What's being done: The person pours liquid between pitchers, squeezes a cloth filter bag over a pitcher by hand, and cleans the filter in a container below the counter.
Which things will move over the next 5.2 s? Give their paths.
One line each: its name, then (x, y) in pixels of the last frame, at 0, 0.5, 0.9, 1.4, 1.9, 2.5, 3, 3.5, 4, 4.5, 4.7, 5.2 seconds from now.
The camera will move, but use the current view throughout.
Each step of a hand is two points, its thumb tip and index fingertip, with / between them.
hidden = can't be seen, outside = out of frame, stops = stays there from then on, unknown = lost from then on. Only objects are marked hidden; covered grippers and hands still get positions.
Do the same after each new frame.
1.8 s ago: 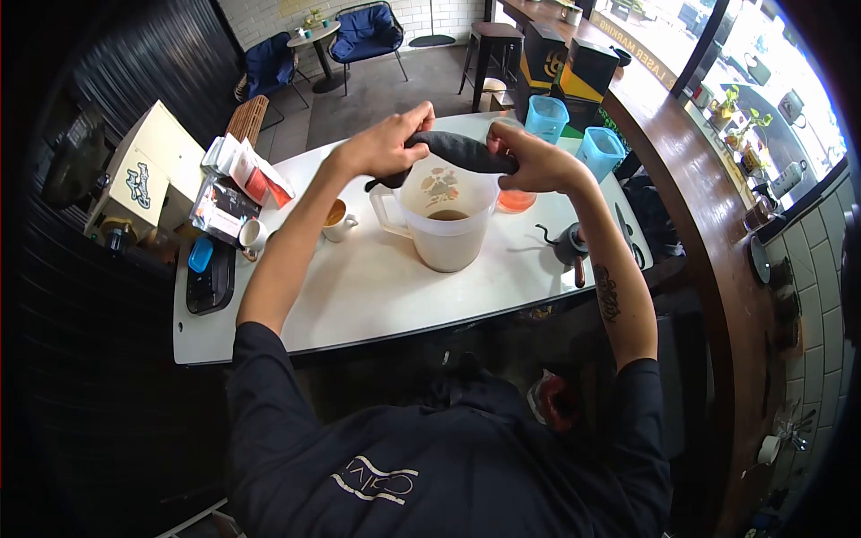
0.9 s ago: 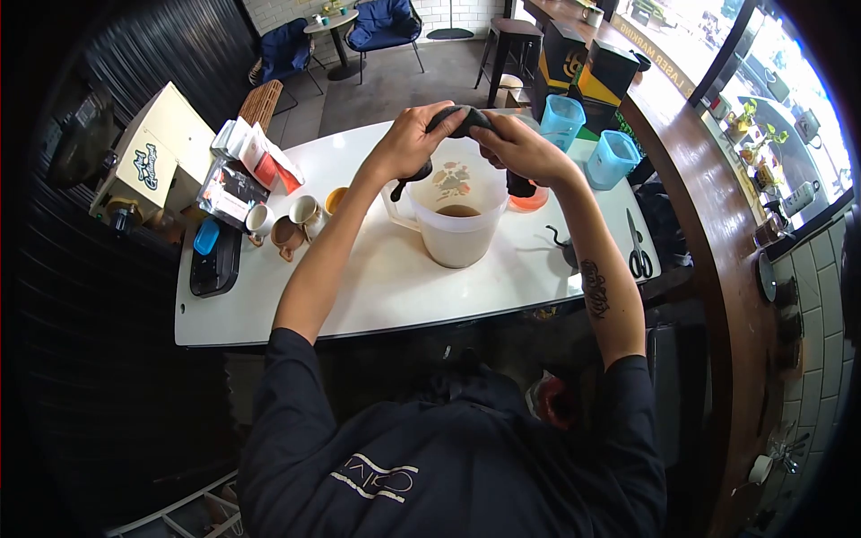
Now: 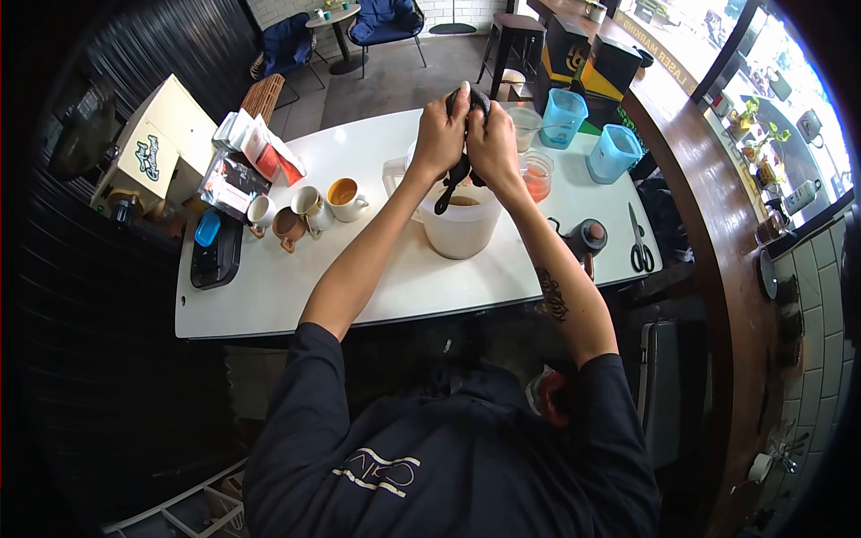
black cloth filter bag: (468, 108) (472, 109) (472, 117) (469, 135) (483, 146) (474, 149) (469, 154) (464, 154) (462, 150) (474, 139) (484, 145) (475, 145)
left hand: (469, 83)/(474, 110) (468, 91)/(469, 114) (465, 102)/(459, 110) (496, 143)/(483, 112) (460, 140)/(472, 128) (462, 152)/(458, 136) (457, 157)/(453, 146) (457, 166)/(455, 156) (458, 167)/(459, 160) (453, 155)/(468, 124) (448, 142)/(476, 116) (452, 138)/(451, 133)
right hand: (473, 105)/(477, 115) (475, 109)/(477, 118) (484, 119)/(480, 115) (482, 129)/(479, 121) (486, 159)/(484, 154) (469, 171)/(478, 167) (482, 162)/(481, 151) (483, 158)/(478, 151) (478, 143)/(479, 134) (489, 151)/(493, 138) (478, 165)/(490, 146) (470, 172)/(476, 159)

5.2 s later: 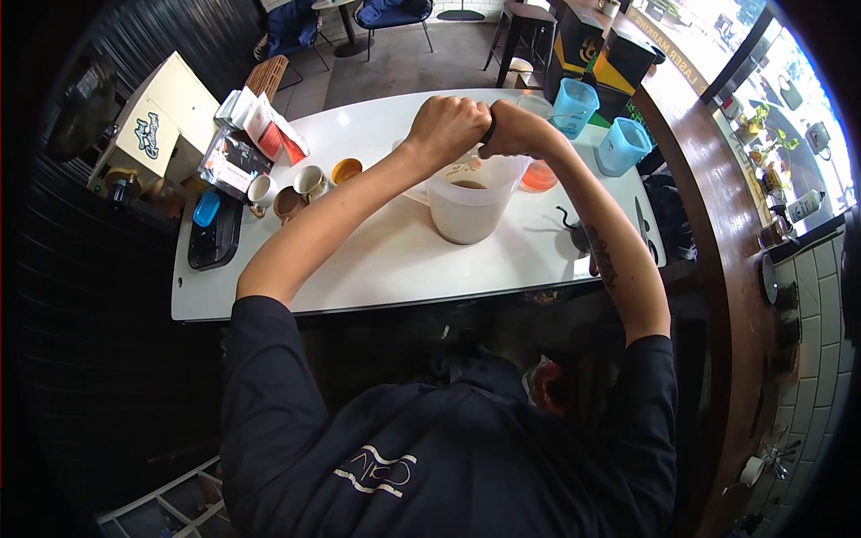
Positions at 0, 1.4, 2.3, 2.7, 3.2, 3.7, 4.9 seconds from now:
left hand: (464, 120)/(465, 115) (481, 150)/(485, 155) (463, 137)/(460, 116) (460, 135)/(472, 109) (464, 131)/(476, 114) (462, 133)/(456, 123) (479, 145)/(471, 145)
right hand: (482, 156)/(488, 143) (489, 119)/(497, 115) (486, 143)/(480, 121) (492, 148)/(490, 120) (488, 157)/(493, 133) (493, 145)/(491, 136) (487, 116)/(494, 112)

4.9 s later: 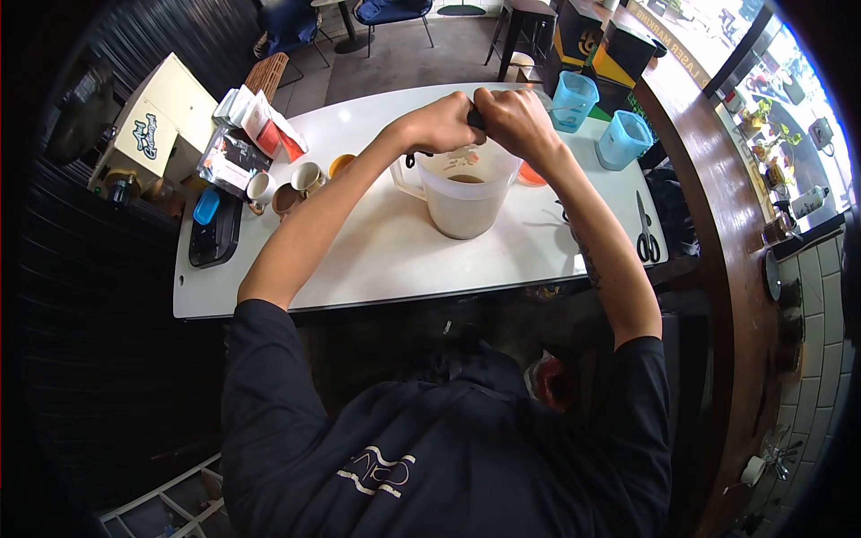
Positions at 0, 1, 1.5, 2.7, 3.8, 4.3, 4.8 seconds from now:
black cloth filter bag: (475, 118) (460, 134) (480, 133) (464, 102) (519, 110) (520, 129) (622, 307)
large translucent white pitcher: (464, 184) (464, 184) (464, 184) (464, 184) (462, 173) (475, 179) (500, 276)
left hand: (474, 139)/(467, 138) (444, 140)/(448, 118) (450, 131)/(459, 125) (479, 84)/(454, 71) (412, 123)/(406, 124) (427, 139)/(429, 125) (438, 240)/(447, 214)
right hand: (482, 109)/(489, 105) (512, 127)/(500, 115) (497, 138)/(488, 122) (481, 100)/(475, 103) (546, 95)/(531, 83) (518, 111)/(531, 97) (637, 301)/(645, 263)

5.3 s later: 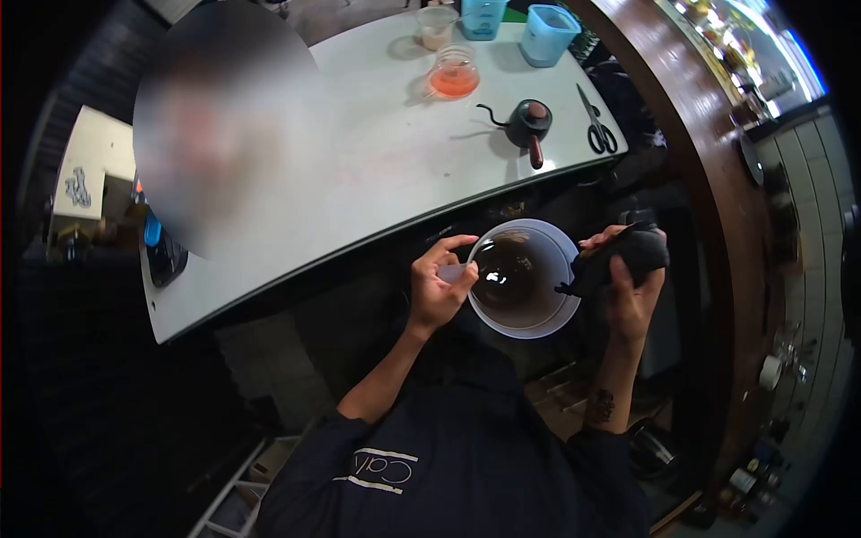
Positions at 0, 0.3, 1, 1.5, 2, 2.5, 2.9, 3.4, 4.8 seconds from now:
black cloth filter bag: (622, 258) (526, 246) (318, 299) (341, 275) (328, 256) (305, 252) (300, 299) (304, 269) (291, 260)
large translucent white pitcher: (522, 278) (488, 272) (329, 314) (308, 276) (306, 261) stops
left hand: (477, 260)/(475, 237) (447, 281)/(440, 256) (320, 339)/(306, 337) (305, 295)/(293, 298) (304, 277)/(293, 280) (310, 306)/(306, 306) (307, 303)/(278, 299) (310, 279)/(302, 274) (292, 258)/(297, 262)
right hand: (612, 253)/(627, 226) (513, 250)/(516, 219) (315, 303)/(314, 290) (335, 275)/(334, 262) (315, 259)/(326, 238) (299, 255)/(302, 234) (291, 293)/(297, 283) (308, 277)/(297, 267) (286, 256)/(279, 262)

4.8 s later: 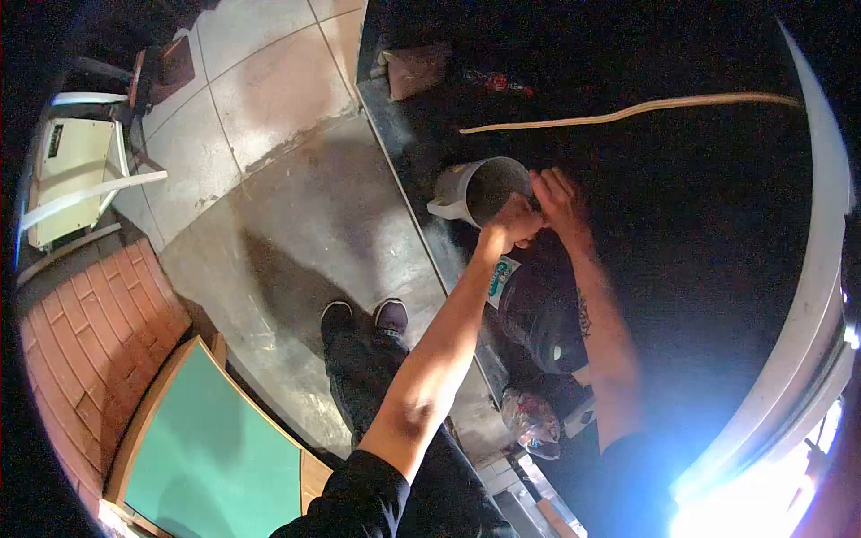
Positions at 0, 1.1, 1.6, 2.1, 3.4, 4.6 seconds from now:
black cloth filter bag: (537, 206) (549, 203) (528, 330) (550, 473) outside outside
left hand: (545, 215)/(536, 225) (484, 223)/(468, 193) (289, 254)/(290, 213) (376, 337)/(385, 307) outside outside
right hand: (540, 186)/(533, 169) (539, 203)/(559, 199) (509, 338)/(523, 329) (531, 470)/(535, 463) outside outside

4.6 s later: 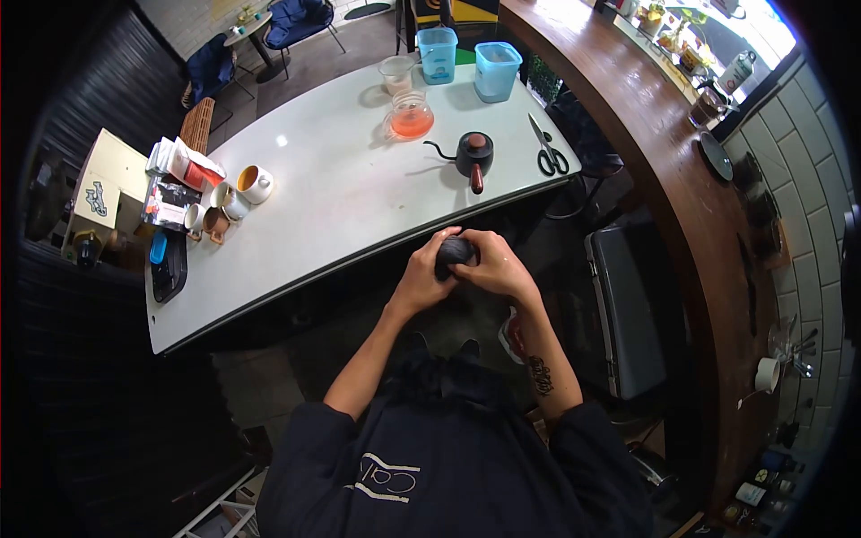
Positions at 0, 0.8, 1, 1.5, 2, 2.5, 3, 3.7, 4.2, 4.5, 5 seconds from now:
black cloth filter bag: (455, 254) (352, 254) (360, 249) (376, 226) (324, 276) (310, 404) (292, 378) (283, 314) stops
black gooseneck kettle: (474, 153) (476, 154) (476, 155) (477, 155) (452, 164) (315, 311) (297, 334) (287, 271) stops
left hand: (466, 272)/(457, 223) (348, 235)/(367, 224) (359, 228)/(370, 214) (363, 191)/(378, 194) (301, 261)/(317, 252) (298, 403)/(297, 401) (287, 376)/(283, 376) (285, 315)/(278, 310) (281, 309)/(277, 312) (281, 312)/(271, 319) (278, 311)/(274, 319)
right hand: (453, 263)/(456, 245) (472, 168)/(495, 147) (480, 168)/(494, 139) (479, 171)/(483, 128) (465, 176)/(453, 134) (330, 316)/(289, 291) (300, 343)/(277, 324) (284, 279)/(267, 272) stops

